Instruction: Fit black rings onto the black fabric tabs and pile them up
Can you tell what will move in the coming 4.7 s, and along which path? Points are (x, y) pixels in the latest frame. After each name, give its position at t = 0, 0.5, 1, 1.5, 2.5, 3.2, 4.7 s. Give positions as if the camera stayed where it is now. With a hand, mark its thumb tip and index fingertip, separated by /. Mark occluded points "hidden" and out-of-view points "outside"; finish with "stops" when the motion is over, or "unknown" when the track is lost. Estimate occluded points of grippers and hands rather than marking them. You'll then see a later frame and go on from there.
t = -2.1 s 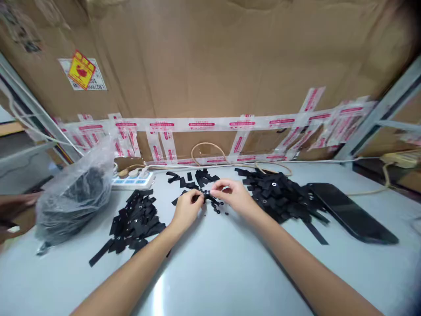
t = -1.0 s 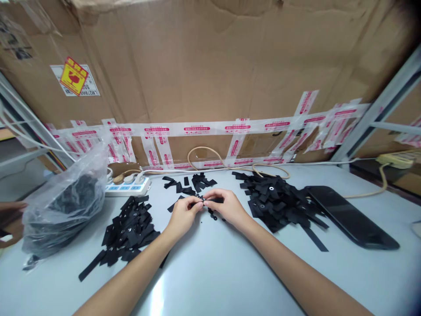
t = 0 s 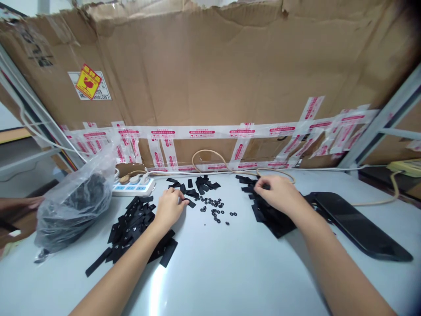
black fabric tab: (187, 202) (187, 202) (186, 202) (190, 202) (200, 197) (204, 195) (204, 199)
left hand: (186, 200)/(184, 200) (186, 202)/(187, 202) (184, 204)/(188, 202) (189, 202)/(189, 205) (197, 197)/(201, 200) (206, 198)/(205, 195) (203, 198)/(207, 199)
right hand: (259, 188)/(257, 193) (212, 208)/(205, 208) (207, 207)/(204, 211) (212, 202)/(207, 207) (209, 197)/(207, 196) stops

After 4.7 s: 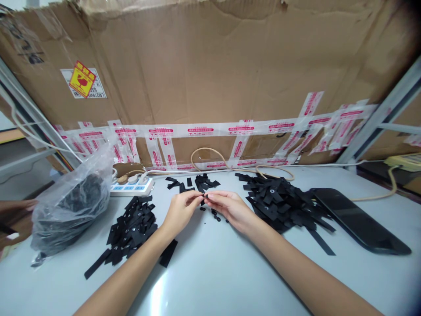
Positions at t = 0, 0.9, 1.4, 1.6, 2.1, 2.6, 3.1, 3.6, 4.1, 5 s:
black fabric tab: (203, 198) (204, 198) (190, 195) (196, 198) (206, 207) (203, 205) (208, 206) (210, 204) (209, 204) (206, 209)
left hand: (203, 197)/(207, 198) (204, 197)/(206, 198) (189, 187)/(184, 186) (199, 194)/(193, 190) (209, 202)/(204, 199) (207, 199)/(203, 201) (208, 200)/(204, 207) (210, 200)/(209, 205) (208, 199)/(206, 205) (203, 202)/(201, 208)
right hand: (208, 197)/(207, 194) (209, 195)/(208, 194) (208, 202)/(207, 203) (211, 197)/(210, 198) (207, 199)/(207, 199) (205, 198)/(204, 198) (208, 196)/(207, 199) (210, 195)/(208, 197) (209, 197)/(206, 199) (225, 212)/(221, 213)

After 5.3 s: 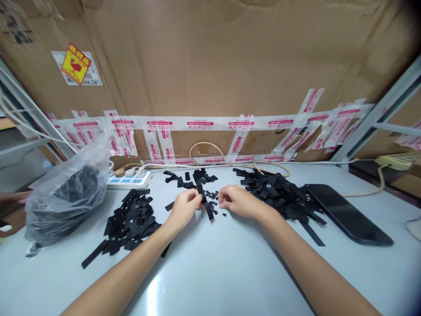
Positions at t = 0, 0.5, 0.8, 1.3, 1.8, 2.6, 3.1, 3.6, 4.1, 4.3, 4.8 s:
black fabric tab: (205, 201) (206, 202) (207, 202) (208, 202) (209, 203) (210, 208) (238, 176) hidden hidden hidden hidden
black fabric tab: (171, 205) (171, 205) (171, 205) (171, 205) (171, 205) (171, 205) (171, 205) (172, 205) (178, 196) (181, 196) (188, 198)
small black ring: (220, 205) (218, 205) (208, 196) (207, 198) (207, 198) (209, 203) hidden hidden hidden hidden hidden
left hand: (202, 197)/(200, 202) (203, 196)/(201, 203) (205, 197)/(203, 205) (205, 198)/(204, 207) (206, 197)/(205, 206) (206, 201)/(204, 210) (191, 186)/(194, 190) (177, 200)/(174, 199) (175, 197)/(177, 198) (181, 195)/(181, 195) (189, 194)/(190, 196)
right hand: (223, 206)/(222, 207) (221, 206)/(223, 207) (210, 198)/(210, 197) (209, 198)/(208, 198) (209, 199)/(209, 200) (212, 202)/(211, 203) (240, 171)/(242, 174) (274, 169)/(274, 171) (200, 207)/(194, 202) (201, 203)/(198, 207) (201, 202)/(200, 206)

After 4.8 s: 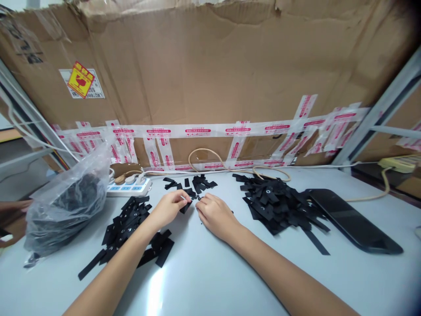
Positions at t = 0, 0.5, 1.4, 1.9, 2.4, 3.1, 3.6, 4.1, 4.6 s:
black fabric tab: (186, 205) (189, 201) (196, 208) (199, 207) (199, 205) (200, 205) stops
left hand: (188, 201)/(189, 203) (192, 200)/(192, 200) (200, 202)/(197, 195) (204, 201)/(196, 201) (205, 200)/(198, 201) (202, 200)/(198, 197) (204, 200)/(202, 198) (202, 202)/(203, 206) (199, 200)/(198, 209)
right hand: (201, 209)/(199, 214) (203, 207)/(197, 211) (202, 202)/(201, 199) (203, 201)/(202, 196) (204, 202)/(203, 197) (201, 202)/(202, 199) (203, 198)/(203, 197) (203, 200)/(203, 200) (217, 209)/(216, 211)

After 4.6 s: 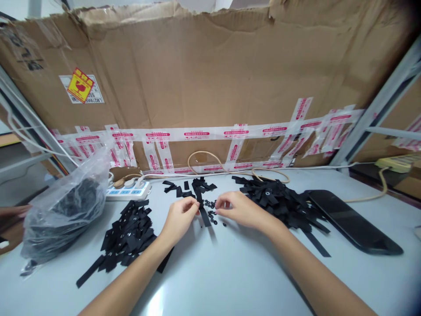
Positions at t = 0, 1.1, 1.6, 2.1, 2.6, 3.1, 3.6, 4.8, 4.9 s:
black fabric tab: (203, 209) (205, 213) (206, 212) (209, 211) (210, 212) (210, 215) (211, 217) (231, 195) (251, 183)
small black ring: (216, 209) (206, 208) (204, 208) (205, 208) (206, 209) (207, 209) (209, 212) hidden hidden
left hand: (199, 203)/(198, 212) (202, 209)/(201, 218) (204, 206)/(202, 218) (206, 206)/(205, 215) (206, 207)/(205, 217) (206, 209)/(206, 218) (207, 211)/(205, 222) (194, 199)/(199, 205) (185, 199)/(190, 198)
right hand: (217, 212)/(216, 214) (207, 209)/(209, 210) (202, 206)/(205, 207) (205, 206)/(207, 203) (206, 206)/(208, 204) (208, 211)/(209, 209) (213, 213)/(211, 212) (231, 188)/(231, 189) (254, 184)/(253, 183)

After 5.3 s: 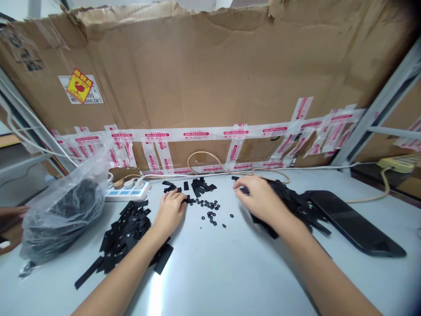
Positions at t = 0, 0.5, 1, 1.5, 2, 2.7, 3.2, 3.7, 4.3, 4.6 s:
black fabric tab: (188, 201) (180, 201) (187, 202) (192, 207) (201, 207) (203, 212) (206, 213) (203, 213) (205, 216) (206, 215)
small black ring: (232, 215) hidden hidden hidden hidden hidden hidden (232, 215) (213, 212) (203, 208)
left hand: (184, 203)/(189, 200) (180, 193)/(185, 192) (191, 196)/(188, 194) (198, 202)/(196, 201) (204, 203)/(203, 202) (205, 205)/(201, 208) (206, 206)/(205, 213) (202, 208)/(200, 216) (203, 210)/(203, 217) (205, 208)/(204, 218)
right hand: (239, 191)/(234, 192) (203, 205)/(200, 208) (206, 208)/(204, 210) (204, 206)/(204, 208) (202, 202)/(203, 202) (203, 203)/(203, 204) (205, 202)/(205, 204) (234, 218)/(230, 216) (215, 215)/(217, 216) (202, 209)/(206, 210)

